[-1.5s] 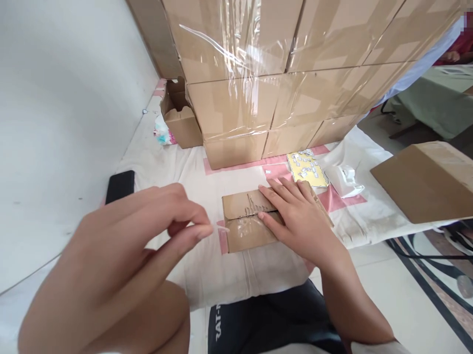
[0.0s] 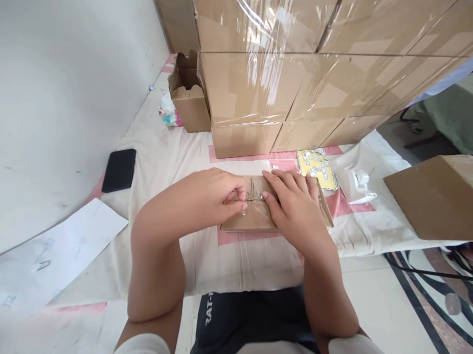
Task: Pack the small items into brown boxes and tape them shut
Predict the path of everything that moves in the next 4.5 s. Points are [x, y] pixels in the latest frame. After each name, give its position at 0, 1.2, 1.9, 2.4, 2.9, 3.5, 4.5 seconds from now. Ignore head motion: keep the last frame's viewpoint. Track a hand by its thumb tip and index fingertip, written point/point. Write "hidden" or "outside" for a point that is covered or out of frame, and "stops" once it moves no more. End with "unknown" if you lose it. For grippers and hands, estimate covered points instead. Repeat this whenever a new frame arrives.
strip of clear tape: [247, 204] [239, 201] [240, 200] [237, 203] stops
left hand: [239, 203]/[228, 210] [234, 203]/[228, 204] [241, 193]/[226, 192] [233, 160]/[227, 168] [235, 169]/[230, 172] [236, 170]/[231, 172] unknown
right hand: [269, 191]/[262, 174] [269, 191]/[262, 174] [268, 191]/[261, 176] [340, 159]/[334, 159] [335, 171]/[324, 167] [328, 175]/[321, 171] [316, 170]/[320, 157]

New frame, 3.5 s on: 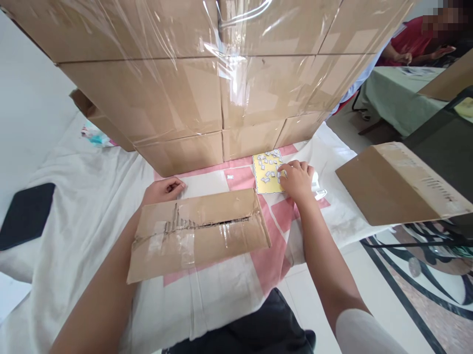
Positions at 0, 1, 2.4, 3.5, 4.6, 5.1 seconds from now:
small white label sticker: hidden [257, 177] [255, 188] stops
right hand: [284, 177]/[278, 173] [259, 179]/[263, 163] [261, 189]/[254, 168] [256, 190]/[258, 194] stops

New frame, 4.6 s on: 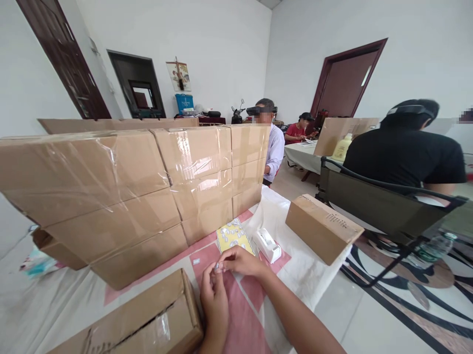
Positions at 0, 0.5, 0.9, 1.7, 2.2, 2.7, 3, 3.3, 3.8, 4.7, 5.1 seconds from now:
small white label sticker: [219, 267] [217, 267] [216, 267] [215, 268] [217, 269] [220, 270] [220, 270] [219, 269] [217, 268] [227, 274] [220, 268]
left hand: [219, 267]/[217, 265] [217, 267]/[216, 265] [214, 269]/[215, 266] [213, 270]/[218, 272] [216, 270]/[217, 269] [219, 274]/[221, 269] [221, 277]/[222, 274] [219, 275]/[222, 275] [215, 273]/[217, 275] [215, 272]/[216, 272] [228, 278]/[230, 279]
right hand: [217, 270]/[218, 271] [215, 268]/[216, 272] [214, 266]/[215, 272] [216, 266]/[216, 274] [222, 265]/[219, 275] [226, 265]/[226, 276] [226, 267]/[229, 278] [224, 268]/[225, 280] [225, 264]/[225, 273] [234, 274]/[229, 275] [223, 267]/[229, 271]

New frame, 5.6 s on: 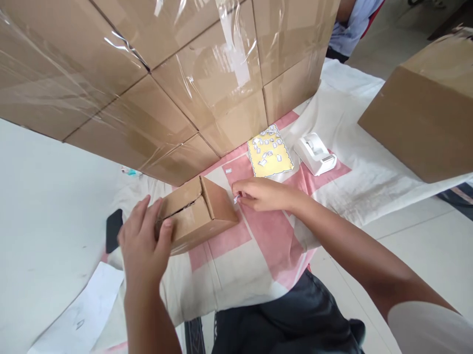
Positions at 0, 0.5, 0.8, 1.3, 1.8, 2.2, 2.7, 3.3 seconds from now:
brown box with scribbled, torn seam: [189, 215] [184, 223] [184, 224] [185, 226] [185, 226] [185, 226] [189, 228] [191, 230]
small white label sticker: [237, 198] [222, 220] [224, 219] [222, 215] [219, 224] [219, 222] [221, 225] [221, 227]
left hand: [168, 221]/[160, 201] [167, 222]/[167, 202] [166, 222]/[166, 204] [165, 223]/[165, 205] [167, 225]/[165, 206] [168, 226]/[166, 206] [171, 230]/[169, 206] [171, 229]/[171, 209]
right hand: [243, 200]/[243, 203] [231, 221]/[226, 226] [227, 221]/[229, 224] [225, 216]/[218, 214] [223, 223]/[218, 220] [221, 223]/[217, 218] [217, 223]/[219, 205] [218, 233]/[224, 211]

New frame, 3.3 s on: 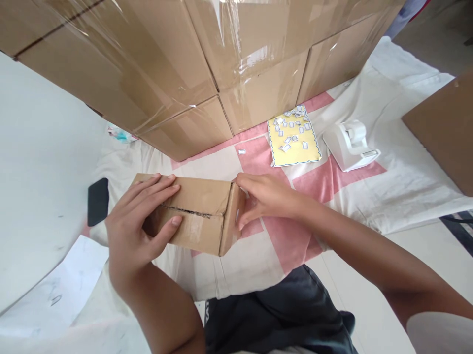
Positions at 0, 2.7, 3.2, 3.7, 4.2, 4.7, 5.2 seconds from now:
brown box with scribbled, torn seam: [192, 212] hidden [437, 83] stops
brown box with notched flaps: hidden [110, 106] [110, 106] [110, 106] [102, 90] [96, 85] [62, 84]
left hand: [178, 212]/[180, 187] [200, 209]/[200, 199] [152, 193]/[153, 188] [118, 130]/[120, 132] [105, 146]/[104, 144] [110, 127]/[116, 130] [100, 131]/[108, 135]

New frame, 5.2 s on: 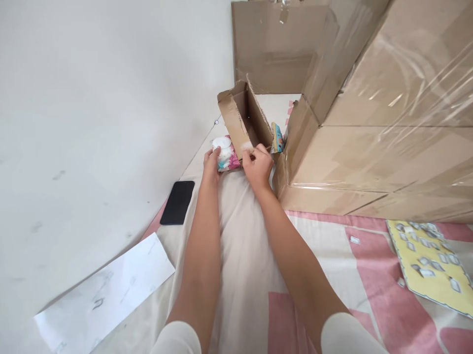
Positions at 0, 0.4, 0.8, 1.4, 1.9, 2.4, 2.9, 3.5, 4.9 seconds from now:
brown box with notched flaps: [246, 120] [220, 90] [252, 225] hidden hidden hidden outside outside hidden
pink and teal wet wipes pack: [225, 153] [204, 146] [196, 241] hidden hidden hidden outside outside hidden
left hand: [220, 148]/[217, 150] [202, 149]/[205, 146] [184, 249]/[190, 234] unknown
right hand: [246, 150]/[245, 161] [247, 138]/[248, 162] [348, 268]/[329, 278] unknown

